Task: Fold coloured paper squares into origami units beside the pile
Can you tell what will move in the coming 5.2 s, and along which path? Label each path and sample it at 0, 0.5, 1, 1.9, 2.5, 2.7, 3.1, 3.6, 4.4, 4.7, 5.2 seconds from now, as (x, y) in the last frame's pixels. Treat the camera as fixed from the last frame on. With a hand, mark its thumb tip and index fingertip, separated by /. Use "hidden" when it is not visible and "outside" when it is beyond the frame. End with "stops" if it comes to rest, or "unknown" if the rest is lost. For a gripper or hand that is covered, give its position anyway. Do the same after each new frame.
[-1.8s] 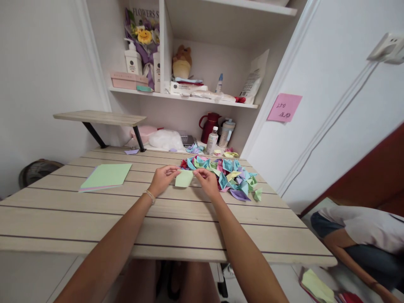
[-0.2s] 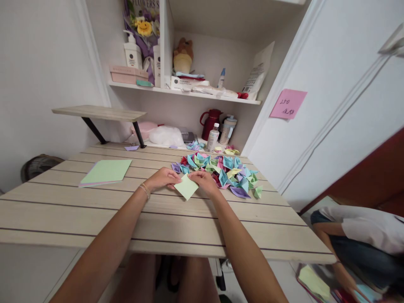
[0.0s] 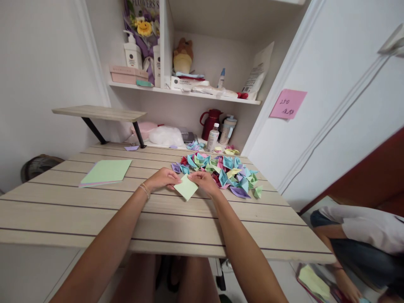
light green folded origami paper: (186, 188) (185, 184) (185, 182) (185, 190) (183, 171) (187, 171) (187, 173) (184, 167) (181, 159) (184, 162) (184, 164)
left hand: (182, 182)/(181, 183) (181, 180)/(180, 181) (181, 178)/(179, 179) (186, 180)/(185, 181) (177, 167)/(179, 165) (179, 170)/(181, 167) (177, 170)/(179, 169) (179, 171)/(179, 171) (178, 167)/(179, 165) stops
right hand: (189, 178)/(189, 180) (190, 176)/(191, 181) (192, 175)/(193, 181) (188, 179)/(187, 183) (186, 180)/(189, 163) (190, 177)/(192, 162) (188, 179)/(198, 160) (182, 184)/(188, 167) (187, 166)/(189, 169) (188, 162)/(190, 165) (188, 162)/(189, 165)

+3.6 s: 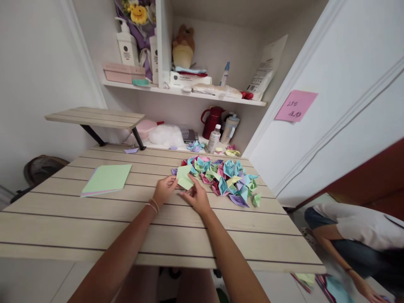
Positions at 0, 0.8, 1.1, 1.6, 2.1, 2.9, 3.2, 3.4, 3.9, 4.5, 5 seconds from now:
light green folded origami paper: (184, 177) (182, 168) (184, 171) (185, 174) (184, 173) (183, 171) (184, 172) (176, 173) (169, 170) stops
right hand: (183, 195)/(188, 177) (188, 176)/(190, 178) (188, 172)/(190, 174) (188, 171)/(189, 174) (186, 173)/(189, 169) (187, 173)/(198, 166) (186, 173)/(197, 166) (183, 175)/(192, 166) (177, 175)/(178, 175) (180, 174)/(181, 175) (183, 173)/(183, 175)

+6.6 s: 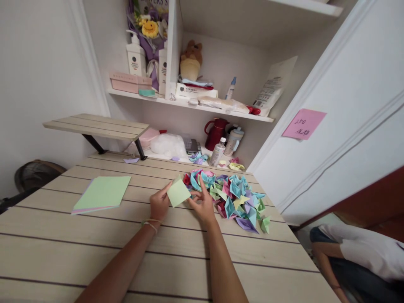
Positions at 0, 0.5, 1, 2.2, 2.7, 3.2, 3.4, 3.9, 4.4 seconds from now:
light green folded origami paper: (178, 193) (183, 186) (185, 185) (181, 186) (182, 188) (182, 188) (181, 184) (182, 190) (182, 192)
left hand: (171, 193)/(172, 185) (178, 196)/(179, 187) (184, 196)/(181, 193) (185, 198)/(184, 193) (186, 199)/(184, 195) (183, 198)/(182, 195) (180, 192)/(177, 189) stops
right hand: (188, 200)/(195, 181) (188, 198)/(186, 192) (192, 190)/(201, 182) (187, 193)/(196, 181) (191, 192)/(194, 188) (199, 189)/(200, 187) (197, 190)/(199, 187) (190, 192)/(190, 187) (185, 194)/(185, 187)

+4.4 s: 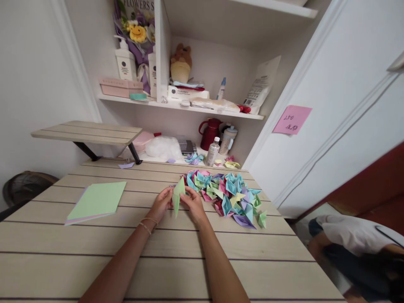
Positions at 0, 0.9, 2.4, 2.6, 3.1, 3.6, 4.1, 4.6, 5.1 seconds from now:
light green folded origami paper: (179, 194) (181, 199) (184, 205) (184, 205) (184, 206) (179, 204) (177, 209) (176, 211) (177, 207)
left hand: (175, 193)/(176, 191) (176, 193)/(180, 195) (179, 197)/(181, 197) (178, 196)/(181, 197) (178, 198)/(178, 199) (177, 196)/(176, 196) (178, 197)/(177, 199) (177, 200)/(177, 203) (175, 197)/(173, 196)
right hand: (181, 196)/(181, 189) (184, 198)/(180, 195) (186, 199)/(183, 199) (188, 199)/(183, 198) (187, 201)/(183, 199) (188, 198)/(183, 193) (178, 201)/(178, 202) (179, 202)/(180, 202) (181, 199)/(182, 201)

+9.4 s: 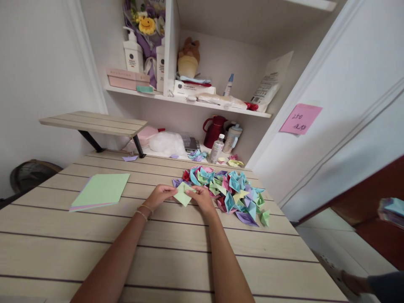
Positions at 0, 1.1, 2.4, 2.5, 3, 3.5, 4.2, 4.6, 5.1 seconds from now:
light green folded origami paper: (183, 194) (185, 197) (179, 200) (180, 200) (183, 195) (182, 195) (182, 182) (182, 184) (183, 186)
right hand: (188, 193)/(187, 193) (186, 191)/(191, 189) (185, 192)/(187, 193) (185, 192)/(185, 191) (191, 187)/(191, 181) (191, 186)/(189, 181) (190, 187)/(187, 187) (191, 187)/(188, 188) (187, 191)/(189, 190)

